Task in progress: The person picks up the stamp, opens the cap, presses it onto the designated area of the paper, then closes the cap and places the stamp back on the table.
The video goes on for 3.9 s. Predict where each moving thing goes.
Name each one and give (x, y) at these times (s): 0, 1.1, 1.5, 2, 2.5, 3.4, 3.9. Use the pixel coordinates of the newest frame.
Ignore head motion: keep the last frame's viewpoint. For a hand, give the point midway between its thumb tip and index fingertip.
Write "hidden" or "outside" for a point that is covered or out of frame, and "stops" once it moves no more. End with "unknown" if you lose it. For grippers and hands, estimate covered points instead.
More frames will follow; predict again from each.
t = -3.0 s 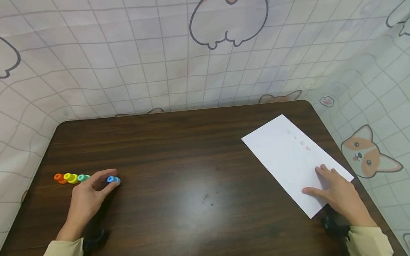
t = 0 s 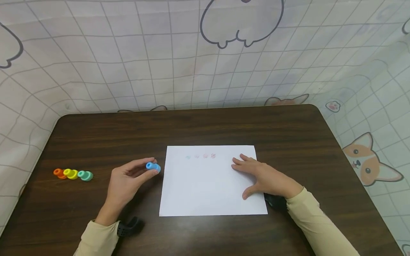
blue stamp: (152, 166) (174, 160) (182, 156) (191, 152) (191, 154) (201, 160) (203, 161)
white sheet of paper: (212, 178) (209, 189) stops
left hand: (157, 163) (178, 159) (186, 155) (195, 152) (194, 153) (202, 158) (204, 159)
right hand: (235, 179) (232, 187) (232, 188) (234, 173) (239, 145) (217, 154) (212, 160)

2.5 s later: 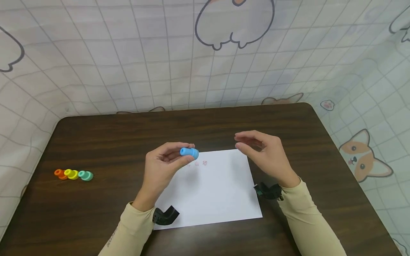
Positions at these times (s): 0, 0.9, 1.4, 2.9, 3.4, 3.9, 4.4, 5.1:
blue stamp: (188, 152) (198, 158) (200, 158) stops
left hand: (191, 151) (199, 156) stops
right hand: (235, 143) (214, 152) (209, 157) (207, 161) stops

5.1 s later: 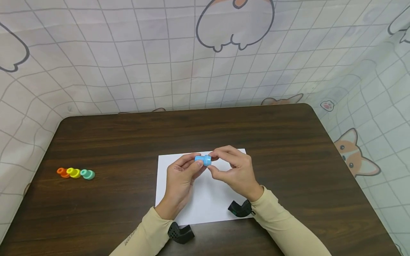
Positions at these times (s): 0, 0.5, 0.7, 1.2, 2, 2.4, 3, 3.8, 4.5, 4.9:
blue stamp: (202, 160) (203, 161) (203, 161) (203, 159) (202, 159) (203, 159) (203, 158) (206, 159) (216, 158) (222, 159)
blue stamp cap: (209, 161) (210, 162) (210, 162) (211, 159) (211, 159) (211, 159) (212, 158) (221, 152) (233, 143) (238, 139)
left hand: (202, 157) (202, 158) (202, 159) (203, 158) (202, 158) (203, 158) (203, 157) (205, 157) (216, 157) (222, 158)
right hand: (208, 161) (209, 161) (209, 161) (209, 159) (209, 158) (209, 159) (210, 158) (220, 152) (232, 143) (235, 140)

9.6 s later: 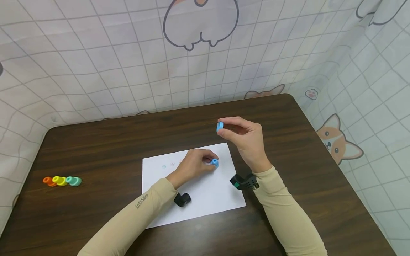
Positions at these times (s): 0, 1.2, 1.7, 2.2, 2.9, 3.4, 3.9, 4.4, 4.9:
blue stamp: (215, 163) (206, 154) (199, 154) (197, 154) (192, 154) (189, 150) stops
blue stamp cap: (220, 127) (221, 127) (217, 129) (214, 132) (209, 137) (202, 142) (197, 146) stops
left hand: (217, 162) (208, 153) (200, 154) (198, 153) (193, 153) (189, 149) stops
right hand: (218, 127) (218, 127) (215, 130) (212, 133) (207, 137) (201, 143) (196, 147) stops

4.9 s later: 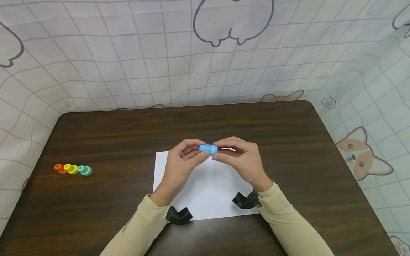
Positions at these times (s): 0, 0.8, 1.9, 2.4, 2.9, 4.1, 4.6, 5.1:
blue stamp: (207, 149) (207, 150) (207, 151) (208, 150) (208, 150) (195, 152) (172, 154) (151, 162)
blue stamp cap: (215, 150) (215, 150) (216, 150) (216, 151) (216, 152) (202, 155) (178, 156) (157, 164)
left hand: (206, 149) (206, 149) (207, 150) (207, 150) (208, 150) (196, 151) (173, 153) (154, 160)
right hand: (214, 151) (213, 151) (213, 151) (214, 151) (213, 153) (208, 157) (217, 154) (231, 158)

